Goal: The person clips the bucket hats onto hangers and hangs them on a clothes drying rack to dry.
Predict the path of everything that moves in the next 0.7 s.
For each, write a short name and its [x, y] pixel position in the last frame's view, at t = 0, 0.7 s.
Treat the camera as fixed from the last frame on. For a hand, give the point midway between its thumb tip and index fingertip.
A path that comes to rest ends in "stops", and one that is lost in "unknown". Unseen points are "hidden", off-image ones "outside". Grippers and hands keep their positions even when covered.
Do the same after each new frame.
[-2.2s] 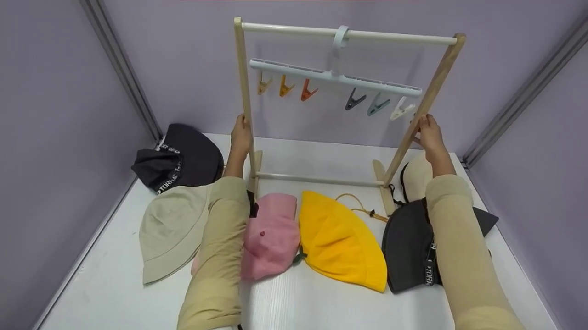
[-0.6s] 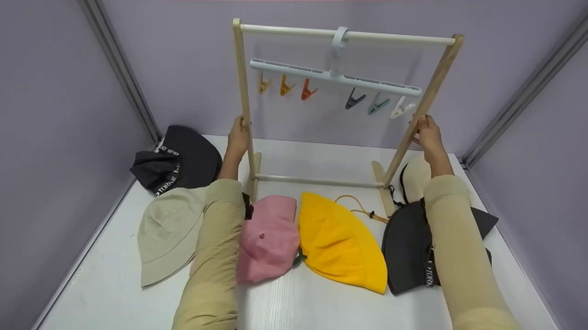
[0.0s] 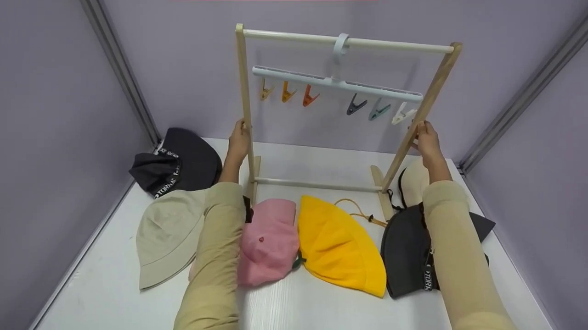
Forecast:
right hand: [417, 119] [413, 134]

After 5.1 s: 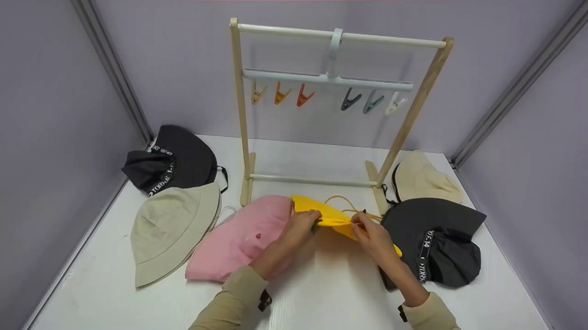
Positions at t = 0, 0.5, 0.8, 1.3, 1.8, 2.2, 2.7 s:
left hand: [318, 222] [331, 210] [338, 201] [346, 199] [347, 206] [343, 204] unknown
right hand: [349, 225] [365, 212] [368, 206] [357, 203] [357, 207] [360, 196] unknown

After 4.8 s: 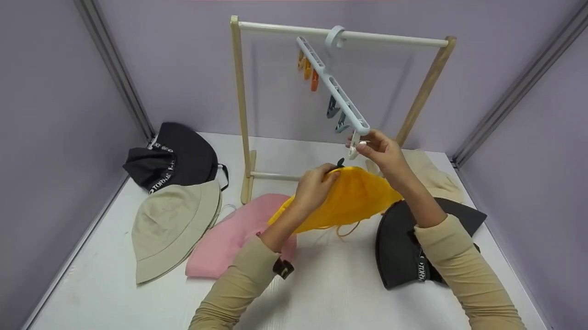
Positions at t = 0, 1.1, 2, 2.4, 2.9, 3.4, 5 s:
yellow bucket hat: [344, 200] [336, 192] [342, 193] [345, 194] [353, 188] [363, 176] [364, 161]
left hand: [338, 172] [334, 161] [335, 189] [338, 213] [357, 223] [364, 234] [376, 257]
right hand: [356, 139] [345, 135] [350, 141] [357, 144] [348, 203] [384, 191] unknown

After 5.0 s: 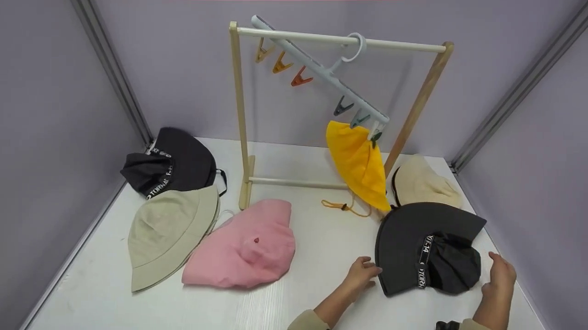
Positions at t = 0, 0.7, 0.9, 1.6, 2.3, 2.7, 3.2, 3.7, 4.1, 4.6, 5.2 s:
black bucket hat with lettered band: [427, 247] [427, 245] [424, 242] [408, 238] [392, 236] [383, 243] [376, 245] [363, 229] [349, 219] [327, 204] [301, 186]
left hand: [375, 263] [376, 259] [372, 258] [341, 247] [357, 245] [367, 244] [362, 229] [353, 208] [342, 192] [320, 171] [283, 162]

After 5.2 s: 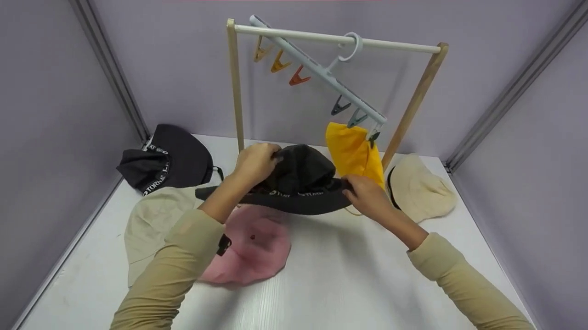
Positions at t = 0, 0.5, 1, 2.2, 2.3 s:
black bucket hat with lettered band: [296, 183] [292, 183] [297, 198] [310, 202] [310, 204]
left hand: [278, 159] [285, 169] [307, 160] [322, 162] [323, 165]
right hand: [341, 187] [333, 155] [338, 149] [365, 118] [363, 118]

